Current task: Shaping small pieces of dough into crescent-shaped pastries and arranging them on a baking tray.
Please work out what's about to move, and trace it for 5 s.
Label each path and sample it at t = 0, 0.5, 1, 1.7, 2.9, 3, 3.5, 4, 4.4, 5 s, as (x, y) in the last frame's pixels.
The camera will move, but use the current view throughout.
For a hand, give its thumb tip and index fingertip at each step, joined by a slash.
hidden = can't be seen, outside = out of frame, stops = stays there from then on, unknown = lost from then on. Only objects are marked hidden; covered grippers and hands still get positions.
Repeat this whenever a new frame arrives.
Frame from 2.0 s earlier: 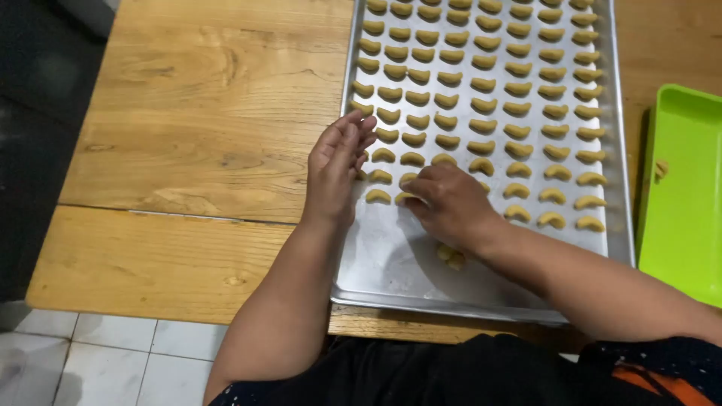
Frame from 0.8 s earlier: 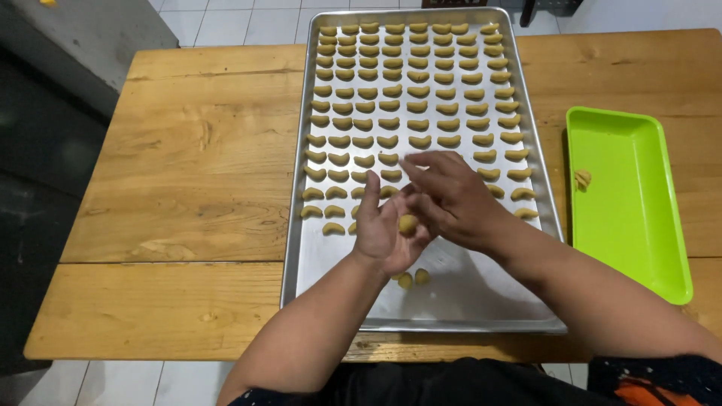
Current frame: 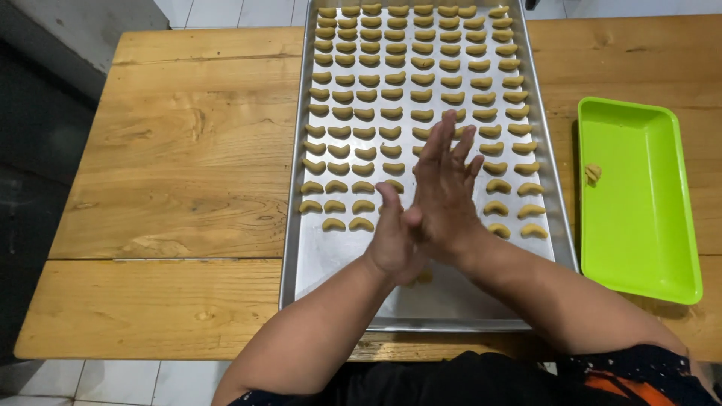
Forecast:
small yellow dough piece: hidden hidden hidden hidden (413, 230) (414, 229) (430, 228) (446, 227) (459, 227) hidden
left hand: (369, 177)/(456, 159) (384, 297)/(412, 166) (351, 179)/(439, 153) (380, 299)/(411, 165) (345, 179)/(422, 162) (343, 178)/(424, 158) (406, 176)/(433, 175) (479, 193)/(475, 177) (429, 167)/(490, 167) (354, 171)/(435, 137)
right hand: (408, 224)/(439, 126) (391, 262)/(421, 155) (391, 285)/(408, 172) (397, 264)/(425, 154) (499, 191)/(455, 117) (434, 189)/(432, 130) (425, 237)/(414, 229) (564, 159)/(563, 151) (591, 165)/(591, 166) (406, 205)/(435, 119)

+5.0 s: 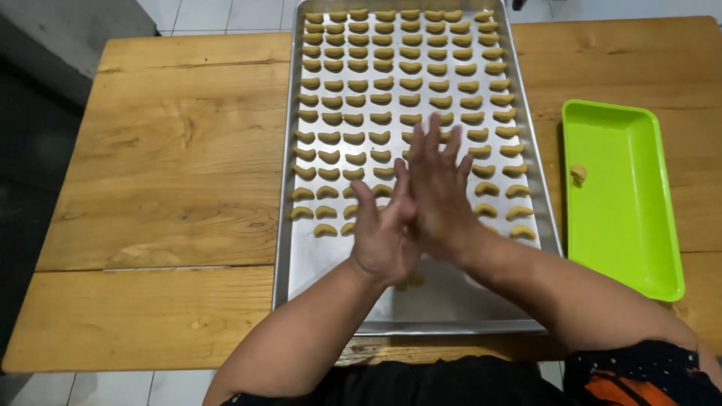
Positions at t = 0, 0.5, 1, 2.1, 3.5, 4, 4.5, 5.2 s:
small yellow dough piece: hidden hidden hidden hidden (391, 217) (341, 224) (299, 230) (301, 233)
left hand: (342, 182)/(422, 145) (371, 243)/(416, 141) (377, 304)/(392, 177) (361, 227)/(434, 147) (332, 177)/(391, 149) (343, 199)/(345, 152) (259, 174)/(275, 157) (277, 185)/(289, 166)
right hand: (396, 211)/(422, 127) (392, 250)/(414, 151) (381, 202)/(416, 144) (394, 231)/(428, 141) (391, 235)/(395, 199) (347, 234)/(348, 231) (308, 228)/(312, 221) (360, 245)/(369, 240)

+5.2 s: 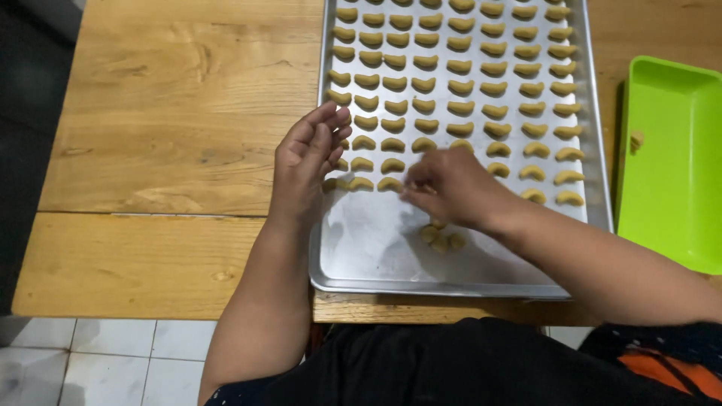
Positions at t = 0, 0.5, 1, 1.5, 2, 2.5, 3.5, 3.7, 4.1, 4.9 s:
small yellow dough piece: (456, 241) (471, 206) hidden hidden hidden hidden hidden (483, 211) (456, 201) (409, 180)
left hand: (325, 125)/(333, 105) (457, 147)/(460, 141) (413, 143)/(474, 128) (410, 147)/(520, 107) (410, 189)/(475, 148) (442, 234)/(500, 119) (437, 204)/(501, 125) (440, 201)/(527, 115) (394, 150)/(450, 118) (340, 155)/(352, 113)
right hand: (401, 199)/(411, 195) (460, 219)/(465, 201) (450, 291)/(431, 175) (455, 188)/(500, 98) (429, 194)/(494, 122) (430, 311)/(455, 169) (434, 167)/(502, 102) (435, 213)/(480, 123) (459, 225)/(466, 192) (407, 183)/(408, 168)

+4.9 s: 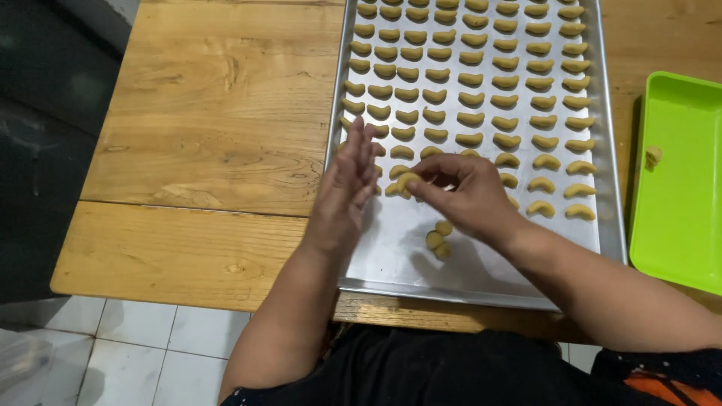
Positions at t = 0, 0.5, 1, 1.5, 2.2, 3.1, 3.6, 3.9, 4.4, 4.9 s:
small yellow dough piece: (407, 183) (376, 202) stops
small yellow dough piece: (443, 228) (442, 229) (441, 230) (440, 231) (432, 202) hidden hidden hidden hidden hidden
left hand: (341, 155)/(358, 119) (289, 138)/(308, 118) (322, 145)/(333, 127) (328, 146)/(339, 129) (414, 137)/(469, 142) (381, 146)/(450, 136) (408, 264)/(453, 131) (373, 152)/(469, 130) (375, 156)/(471, 129) (388, 151)/(488, 134)
right hand: (408, 187)/(409, 172) (387, 206)/(388, 199) (383, 213)/(384, 207) (444, 227)/(432, 227) (429, 210)/(426, 196) (434, 195)/(466, 106) (420, 240)/(454, 131) (445, 195)/(479, 101) (423, 170)/(476, 104) (397, 264)/(432, 147)

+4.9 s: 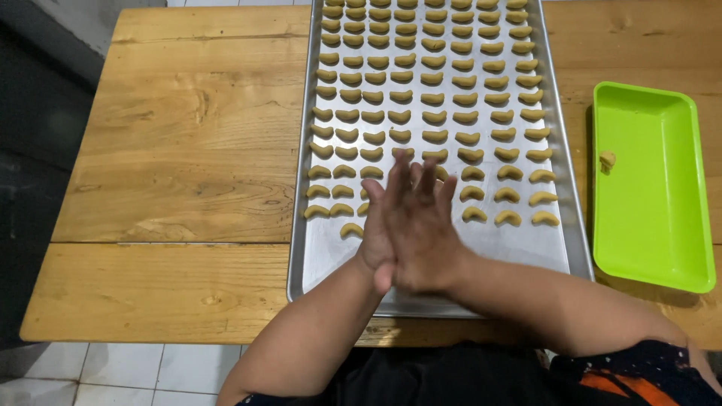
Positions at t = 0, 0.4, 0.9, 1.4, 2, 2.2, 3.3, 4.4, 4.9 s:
left hand: (350, 177)/(443, 155) (359, 272)/(398, 151) (337, 177)/(410, 149) (334, 203)/(426, 146) (346, 179)/(441, 142) (367, 265)/(421, 149) (346, 186)/(415, 145) (342, 193)/(404, 147) (351, 200)/(427, 145)
right hand: (368, 287)/(393, 170) (383, 221)/(416, 138) (377, 315)/(367, 201) (379, 231)/(391, 156) (391, 201)/(428, 128) (378, 284)/(398, 166) (363, 245)/(411, 153) (405, 221)/(441, 122) (410, 217)/(445, 117)

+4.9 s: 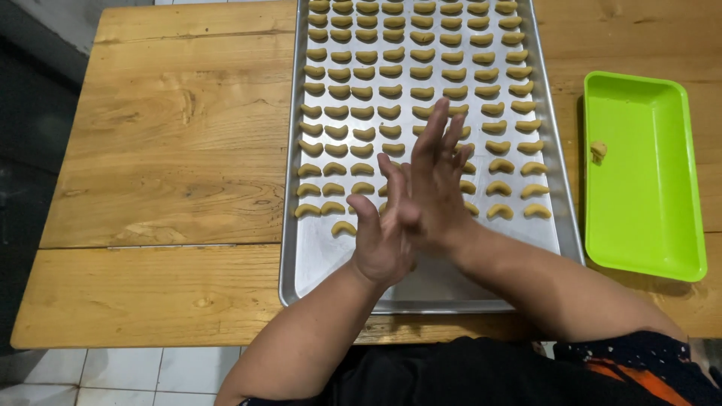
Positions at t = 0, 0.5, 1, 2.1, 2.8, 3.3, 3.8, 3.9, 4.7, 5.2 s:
small yellow dough piece: hidden hidden (388, 218) (381, 232) hidden hidden hidden (383, 233) stops
small yellow dough piece: hidden hidden hidden (402, 254) (420, 234) (396, 216) hidden hidden hidden hidden
small yellow dough piece: (411, 265) (411, 265) (411, 265) (411, 265) (440, 255) (463, 247) hidden hidden hidden hidden
left hand: (338, 200)/(415, 141) (366, 251)/(412, 139) (322, 183)/(392, 150) (330, 189)/(316, 161) (404, 174)/(456, 175) (370, 167)/(410, 156) (358, 208)/(413, 162) (383, 183)/(452, 157) (392, 202)/(462, 152) (381, 187)/(471, 143)
right hand: (399, 215)/(433, 112) (387, 198)/(428, 114) (397, 224)/(410, 162) (392, 232)/(401, 229) (412, 243)/(414, 229) (459, 258)/(446, 241) (395, 287)/(387, 185) (421, 220)/(437, 122) (415, 205)/(462, 121) (391, 317)/(391, 187)

